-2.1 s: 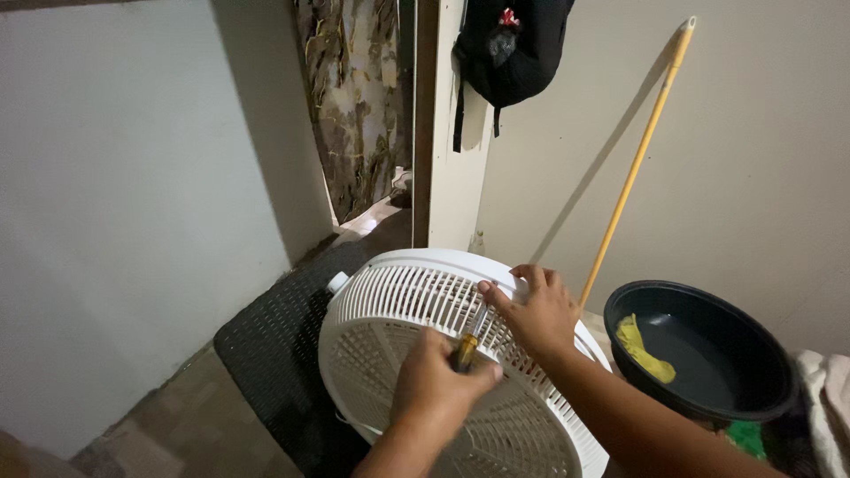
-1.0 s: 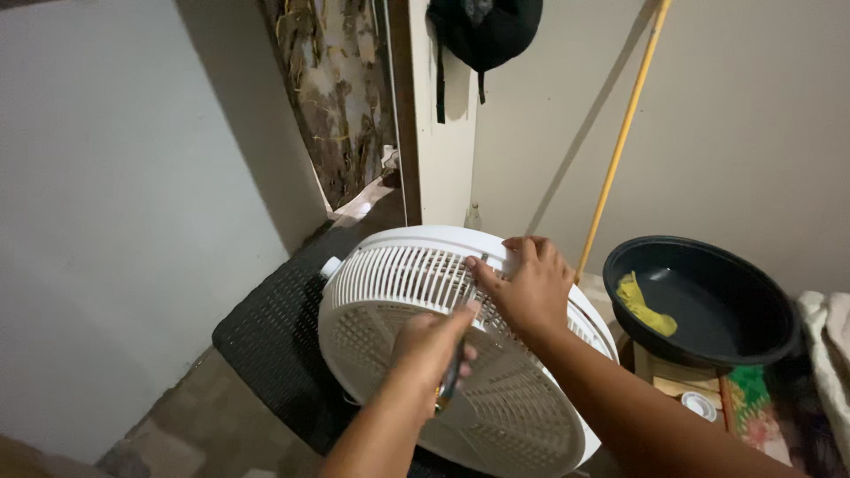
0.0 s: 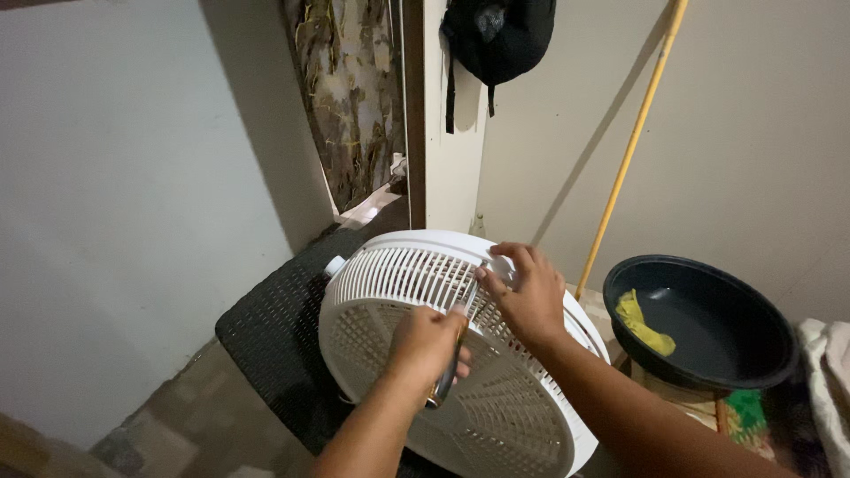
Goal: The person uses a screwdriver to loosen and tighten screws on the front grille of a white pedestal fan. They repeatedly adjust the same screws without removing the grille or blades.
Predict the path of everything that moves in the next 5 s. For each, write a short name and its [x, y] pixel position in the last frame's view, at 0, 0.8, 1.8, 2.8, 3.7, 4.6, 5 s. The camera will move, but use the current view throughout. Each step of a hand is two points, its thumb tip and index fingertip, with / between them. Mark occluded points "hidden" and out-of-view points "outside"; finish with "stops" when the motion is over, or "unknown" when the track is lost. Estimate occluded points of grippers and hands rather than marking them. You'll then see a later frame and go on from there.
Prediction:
screwdriver with black and yellow handle: [457, 340] [458, 337] [456, 338] [455, 238] [454, 239] [455, 240] [448, 246]
left hand: [458, 312]/[456, 333] [462, 317]/[458, 334] [468, 322]/[453, 331] [472, 262]/[452, 232] [471, 263]/[450, 226] [464, 262]/[451, 237] [459, 267]/[443, 246]
right hand: [480, 273]/[495, 257] [498, 278]/[497, 259] [498, 275]/[497, 259] [497, 268]/[497, 260] [492, 266]/[497, 264] [706, 401]/[704, 390] outside

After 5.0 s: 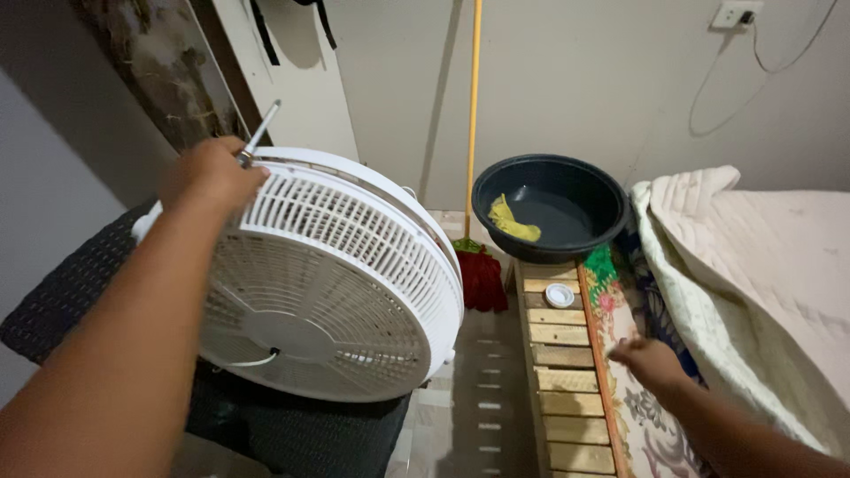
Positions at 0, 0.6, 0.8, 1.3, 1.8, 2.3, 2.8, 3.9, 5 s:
white fan head with round grille: [308, 274] [320, 272] [323, 273] [320, 272] [322, 274] [324, 272] [327, 273] [322, 269] [251, 282]
screwdriver with black and yellow handle: [246, 155] [240, 154] [239, 157] [234, 160] [235, 169] [235, 169] [240, 167] [219, 170] [63, 365]
left hand: [265, 175]/[245, 159] [259, 177]/[240, 162] [262, 176]/[241, 161] [257, 182]/[239, 174] [260, 187]/[239, 173] [259, 188]/[239, 175] [263, 186]/[243, 173] [235, 187]/[219, 164] [67, 346]/[82, 362]
right hand: [613, 352]/[614, 357] [655, 421]/[650, 425] [653, 430]/[650, 431] [623, 427]/[621, 424] [454, 346]/[447, 353] [452, 337]/[443, 349] [442, 367]/[443, 349] [449, 350]/[456, 333] [388, 211]/[384, 188]

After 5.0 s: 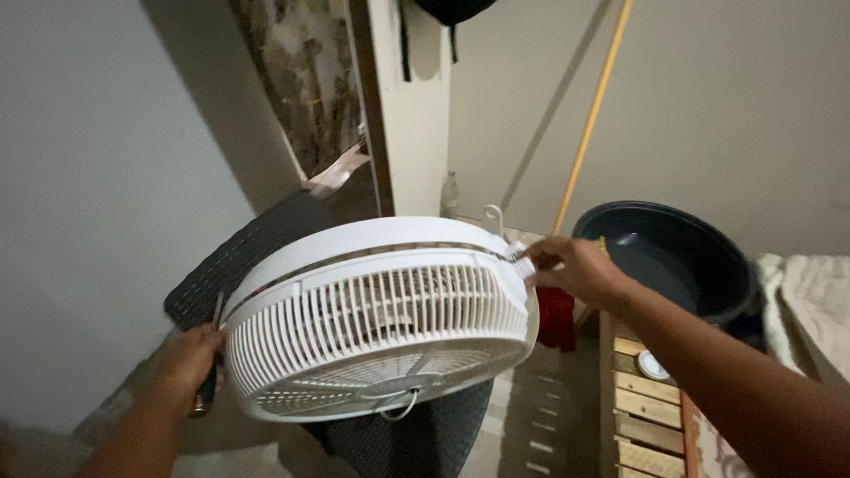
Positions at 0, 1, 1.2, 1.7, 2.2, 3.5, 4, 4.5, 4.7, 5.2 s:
white fan head with round grille: [380, 319] [356, 329] [354, 326] [361, 328] [364, 334] [362, 329] [366, 325] [367, 329] stops
screwdriver with black and yellow handle: [211, 352] [460, 220] [463, 220] [468, 227] [503, 255] [514, 281] [540, 277] [523, 354] [518, 355] [509, 321]
left hand: [217, 337]/[223, 351] [478, 242]/[466, 229] [474, 245]/[459, 234] [473, 245]/[464, 239] [467, 222]/[460, 250] [462, 243]/[461, 236] [458, 252]/[462, 236] [461, 248]/[462, 239] [460, 252]/[461, 240] [479, 267]/[475, 241]
right hand: [529, 284]/[526, 256] [478, 250]/[475, 232] [479, 254]/[475, 235] [494, 231]/[487, 224] [513, 224]/[499, 231] [503, 273]/[505, 273] [517, 271]/[510, 271] [505, 321]/[499, 324] [502, 314]/[499, 313] [481, 279]/[486, 265]

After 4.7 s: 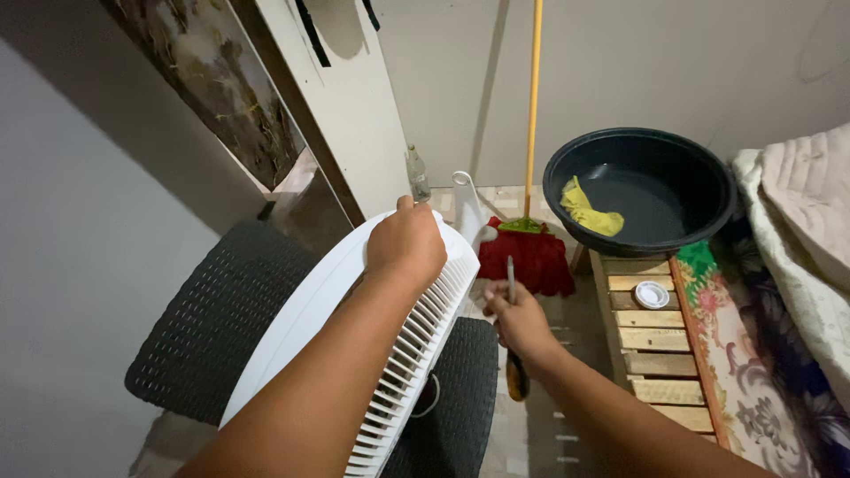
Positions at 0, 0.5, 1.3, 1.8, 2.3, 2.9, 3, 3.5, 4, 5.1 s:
white fan head with round grille: [355, 340] [350, 343] [403, 371] [427, 385] [415, 394] [434, 352] stops
screwdriver with black and yellow handle: [513, 329] [495, 299] [537, 339] [595, 394] [579, 412] [603, 369] [608, 342] [590, 348] [552, 362] hidden
left hand: [427, 240]/[425, 227] [449, 252]/[439, 226] [478, 326]/[413, 287] [579, 398]/[528, 325] [566, 423]/[536, 364] [582, 375]/[569, 342] [602, 366]/[591, 338] [593, 376]/[579, 366] [560, 372]/[546, 373] [542, 380]/[532, 382]
right hand: [487, 292]/[484, 291] [455, 263]/[458, 245] [500, 287]/[502, 299] [572, 335]/[559, 366] [562, 366]/[556, 391] [586, 335]/[571, 344] [588, 321]/[573, 324] [591, 312]/[570, 323] [564, 353]/[560, 355] [534, 360]/[532, 363]

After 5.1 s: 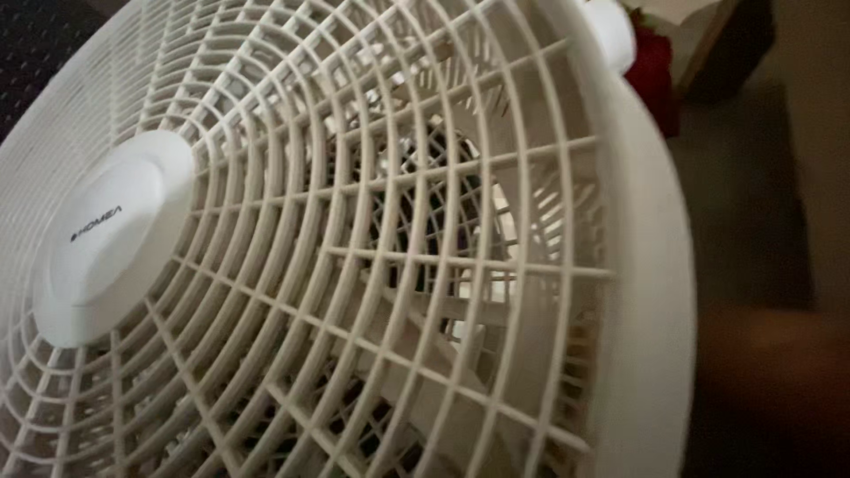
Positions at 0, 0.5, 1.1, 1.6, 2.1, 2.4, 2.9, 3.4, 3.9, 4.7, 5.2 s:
white fan head with round grille: [279, 246] [279, 246] [279, 246] [279, 246] [279, 246] [279, 246] [279, 246] [279, 246] [279, 246] [279, 246] [263, 351]
screwdriver with black and yellow handle: hidden [643, 268] [670, 283] [567, 326] [626, 278] [754, 277] outside outside outside outside [644, 184]
left hand: [571, 353]/[551, 351] [548, 357]/[529, 354] [558, 358]/[537, 352] [585, 352]/[559, 342] [649, 321]/[630, 303] [793, 327]/[770, 315] outside outside outside outside outside/[523, 424]
right hand: [564, 303]/[561, 307] [543, 298]/[539, 303] [551, 300]/[549, 306] [556, 297]/[555, 306] [638, 217]/[629, 223] [820, 219]/[787, 204] outside outside outside outside/[826, 355] [609, 148]/[603, 189]

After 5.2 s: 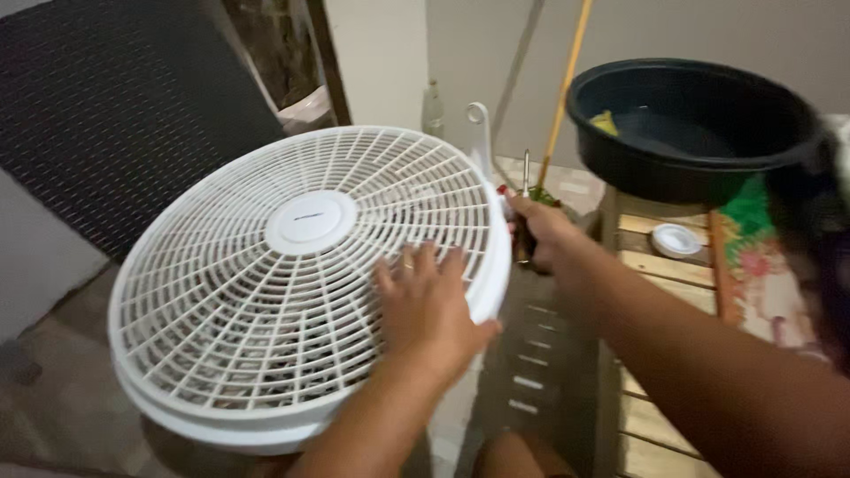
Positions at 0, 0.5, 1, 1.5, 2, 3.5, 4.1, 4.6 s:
white fan head with round grille: [308, 272] [297, 265] [249, 197] [162, 134] [155, 88] [258, 81] [258, 113] [267, 74]
screwdriver with black and yellow handle: [523, 212] [519, 175] outside outside outside outside outside outside
left hand: [493, 327]/[452, 244] [465, 291]/[431, 184] [366, 108]/outside outside outside outside outside outside
right hand: [509, 194]/[506, 212] [495, 164]/[491, 178] outside/[447, 22] outside outside outside outside outside

